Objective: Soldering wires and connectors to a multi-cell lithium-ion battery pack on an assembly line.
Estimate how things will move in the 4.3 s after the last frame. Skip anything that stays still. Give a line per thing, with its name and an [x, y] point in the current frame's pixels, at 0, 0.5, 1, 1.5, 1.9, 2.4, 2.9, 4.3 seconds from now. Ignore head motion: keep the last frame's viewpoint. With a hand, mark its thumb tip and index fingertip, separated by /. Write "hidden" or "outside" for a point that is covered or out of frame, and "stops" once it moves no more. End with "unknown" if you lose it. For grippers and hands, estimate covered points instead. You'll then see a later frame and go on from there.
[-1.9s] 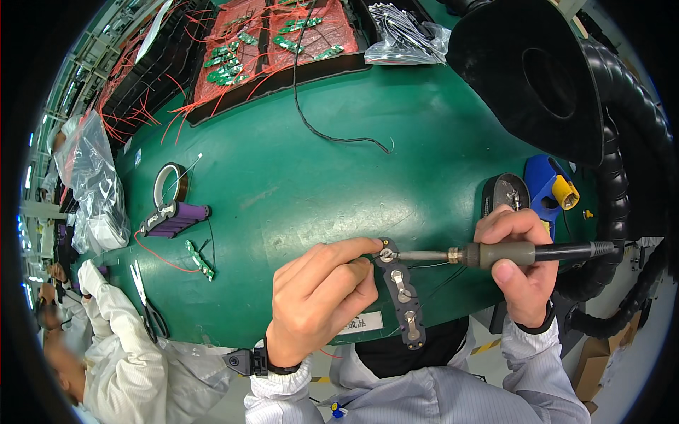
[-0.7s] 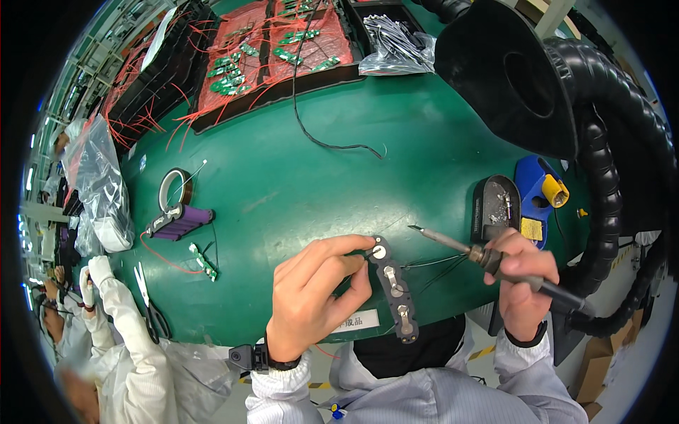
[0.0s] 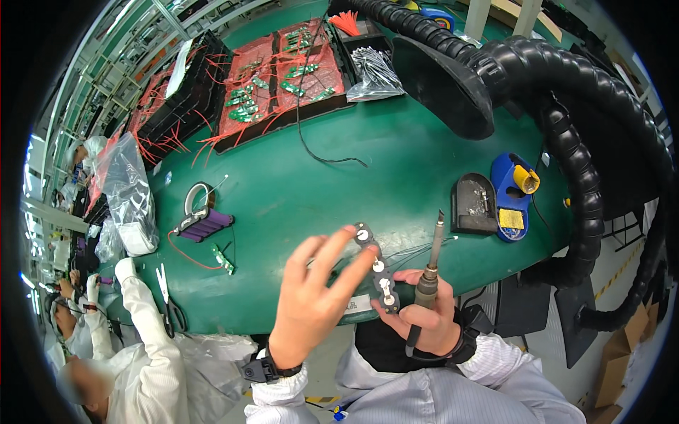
soldering iron: [426, 288] [433, 288] [452, 275] [390, 234] [355, 216] [363, 215] [392, 223] [396, 315]
purple battery pack with wires: [378, 269] [373, 268] [380, 274] [363, 253] [342, 245] [354, 251] [367, 249] [380, 245]
green circuit board with red wire: hidden [322, 254] [342, 281] [357, 301] [364, 297] [343, 296] [342, 280] [350, 266]
left hand: [342, 274]/[368, 251] [369, 297]/[395, 278] [351, 280]/[353, 255] [324, 347]/[340, 336] [322, 337]/[329, 328] [300, 317]/[311, 294] [321, 270]/[326, 255] [332, 260]/[335, 253]
right hand: [377, 305]/[409, 319] [381, 302]/[412, 306] [386, 278]/[418, 298] [401, 278]/[381, 270] [368, 251]/[349, 241] [377, 257]/[362, 247] [379, 269]/[377, 252] [378, 302]/[387, 292]

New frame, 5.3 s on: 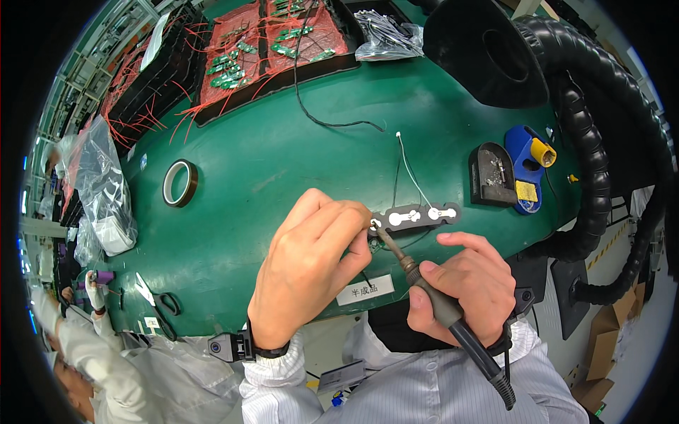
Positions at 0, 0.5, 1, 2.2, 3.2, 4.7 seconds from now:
soldering iron: [437, 297] [440, 296] [441, 295] [442, 295] [535, 253] [554, 173]
purple battery pack with wires: [414, 217] [414, 217] [414, 217] [414, 217] [414, 217] [379, 216]
green circuit board with red wire: [375, 244] [375, 243] [375, 243] [374, 243] hidden [352, 258]
left hand: [352, 235]/[362, 224] [352, 236]/[364, 225] [352, 236]/[366, 223] [351, 236]/[368, 222] [349, 236]/[366, 220] [358, 226]/[363, 198]
right hand: [411, 283]/[423, 269] [413, 283]/[424, 268] [413, 283]/[424, 268] [413, 285]/[425, 266] [518, 254]/[531, 228] [511, 244]/[502, 219]

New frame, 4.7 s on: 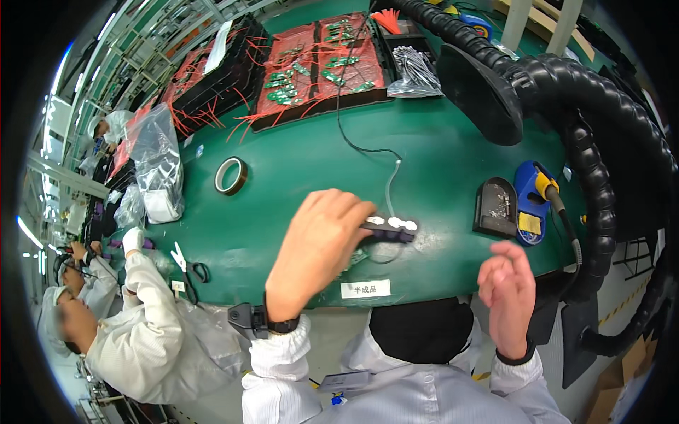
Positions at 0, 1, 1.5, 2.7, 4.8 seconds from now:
purple battery pack with wires: [380, 228] [229, 202] hidden hidden [240, 201]
green circuit board with red wire: [355, 259] hidden hidden hidden [230, 233]
left hand: [365, 234]/[370, 212] [210, 209]/[209, 188] [344, 228]/[334, 188] [408, 311]/[414, 268] [455, 277]/[448, 236]

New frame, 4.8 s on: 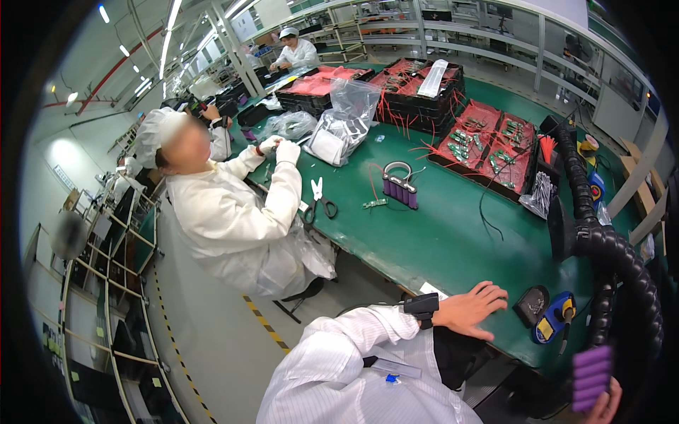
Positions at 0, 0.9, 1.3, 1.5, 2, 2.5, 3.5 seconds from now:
purple battery pack without wires: [592, 378] [492, 261] [491, 265] [491, 269] stops
solder wire in black sleeve: [481, 208] [481, 208] [481, 208] [481, 208] [483, 197] [459, 195] [475, 223]
left hand: [488, 329]/[502, 301] [475, 266]/[478, 254] [472, 271]/[479, 256] [477, 252]/[487, 240] [497, 251]/[499, 245] [493, 241]/[498, 235] [459, 284]/[466, 280]
right hand: [597, 390]/[599, 378] [492, 283]/[505, 271] [489, 290]/[505, 276] [491, 290]/[504, 277] [492, 294]/[505, 280] [513, 297]/[532, 276] [506, 335]/[511, 339]

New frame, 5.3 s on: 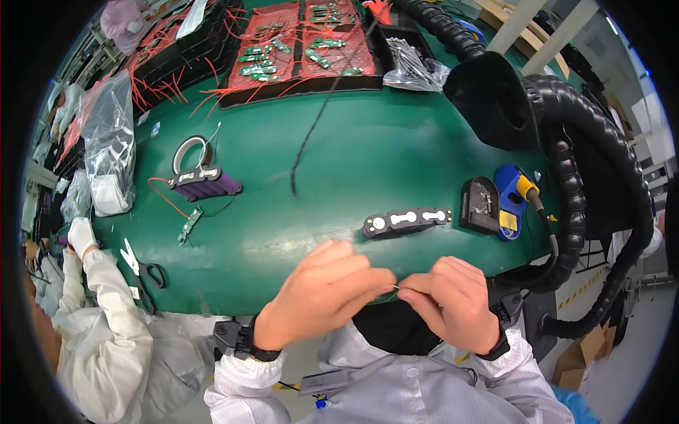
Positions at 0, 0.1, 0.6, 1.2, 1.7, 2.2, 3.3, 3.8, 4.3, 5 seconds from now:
soldering iron: [535, 200] [535, 200] [535, 200] [535, 200] [539, 202] [509, 258] [447, 282] [442, 278] [439, 281] [444, 279]
solder wire in black sleeve: [302, 148] [301, 150] [332, 137] [318, 118] [305, 112] [306, 118] [310, 125] [300, 127] [302, 126] [311, 125]
left hand: [383, 294]/[386, 282] [382, 288]/[381, 283] [388, 268]/[392, 261] [350, 230]/[353, 229] [341, 218]/[338, 215] [343, 231]/[345, 231] [350, 242]/[356, 239] [351, 241]/[359, 237] stops
right hand: [397, 295]/[413, 288] [403, 290]/[418, 285] [409, 273]/[419, 277] [509, 238]/[516, 225] [536, 200]/[537, 188] [498, 254]/[506, 235] [412, 280]/[436, 260] [406, 275]/[433, 259] [405, 279]/[432, 261] [411, 275]/[437, 258]

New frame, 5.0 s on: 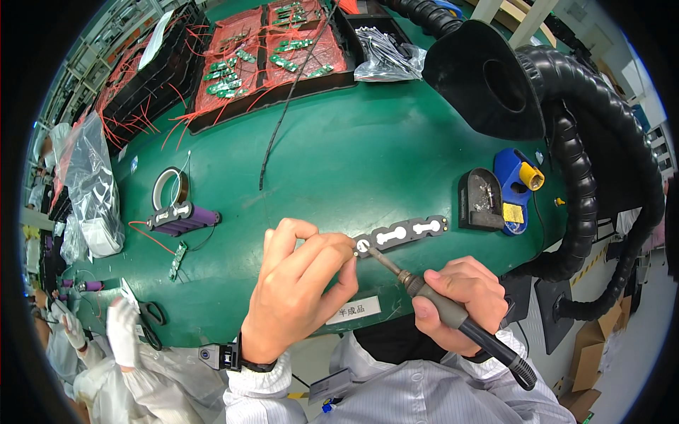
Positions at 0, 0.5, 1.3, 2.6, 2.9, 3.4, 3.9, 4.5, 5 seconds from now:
soldering iron: [441, 305] [439, 305] [456, 211] [479, 215] [514, 220] [494, 231] [493, 238] stops
purple battery pack without wires: [400, 234] [400, 234] [395, 236] [420, 196] stops
solder wire in black sleeve: [269, 146] [267, 146] [266, 133] [295, 111] [295, 120] stops
left hand: [339, 262]/[345, 258] [341, 261]/[349, 255] [348, 241]/[355, 235] [401, 207]/[407, 199] [394, 207]/[403, 200] [396, 209]/[405, 202] [398, 212]/[407, 203] stops
right hand: [405, 300]/[432, 279] [399, 297]/[426, 282] [443, 234]/[433, 221] [440, 234]/[456, 219] [479, 235]/[493, 199] [464, 236]/[470, 211] [463, 239]/[469, 214] stops

